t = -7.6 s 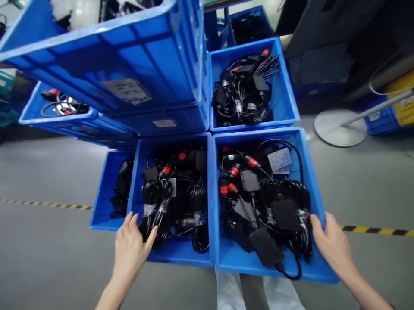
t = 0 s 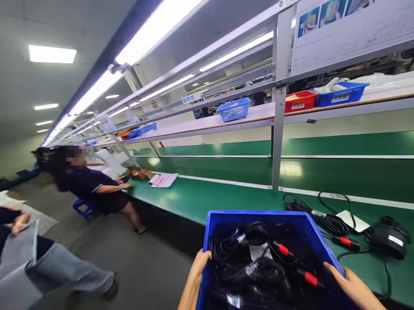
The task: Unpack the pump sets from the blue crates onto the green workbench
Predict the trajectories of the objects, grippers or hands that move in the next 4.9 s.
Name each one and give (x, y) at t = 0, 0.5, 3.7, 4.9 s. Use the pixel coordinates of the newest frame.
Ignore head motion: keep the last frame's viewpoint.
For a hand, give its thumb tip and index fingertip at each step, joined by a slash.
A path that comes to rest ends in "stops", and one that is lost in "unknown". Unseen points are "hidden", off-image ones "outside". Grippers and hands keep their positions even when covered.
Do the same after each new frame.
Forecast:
blue plastic crate of pump sets: (270, 263) (250, 213) (248, 209) (248, 209)
coiled black cable with adapter: (238, 239) (238, 239) (172, 187) (179, 178)
right hand: (326, 262)/(336, 277) (287, 214)/(291, 221) unknown

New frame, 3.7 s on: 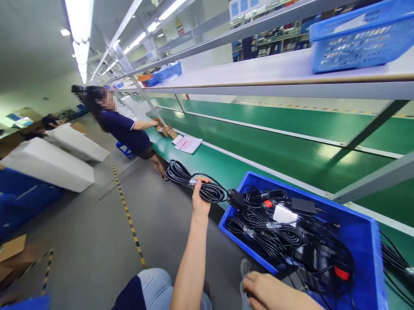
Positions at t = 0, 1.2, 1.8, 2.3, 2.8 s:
coiled black cable with adapter: (196, 182) (208, 170) (198, 203) (176, 202) (156, 194)
coiled black cable: (275, 227) (275, 227) (267, 228) (336, 231) (355, 296)
left hand: (200, 180)/(202, 182) (220, 173)/(218, 172) (209, 207)/(209, 203) (185, 201)/(186, 196) (152, 191)/(162, 190)

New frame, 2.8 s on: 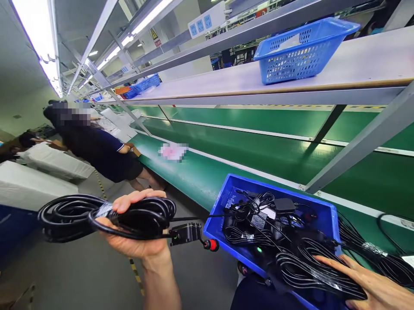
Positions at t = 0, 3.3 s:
coiled black cable with adapter: (107, 217) (203, 213)
coiled black cable: (320, 277) (292, 240)
coiled black cable: (246, 237) (223, 215)
left hand: (98, 216)/(117, 211) (202, 212)/(208, 216)
right hand: (348, 297)/(321, 259) (221, 227)/(229, 229)

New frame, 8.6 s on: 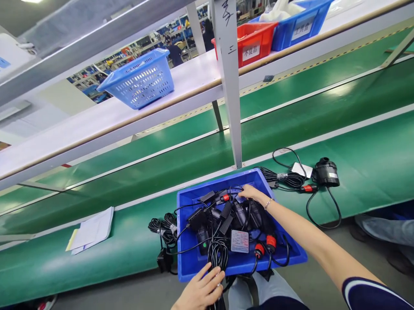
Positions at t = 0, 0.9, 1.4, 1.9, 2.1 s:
coiled black cable: (219, 258) (210, 296) stops
black pump with red connector: (264, 241) (262, 247) (251, 304) (248, 290) (247, 286)
left hand: (219, 290)/(222, 286) (275, 265)/(263, 247) outside unknown

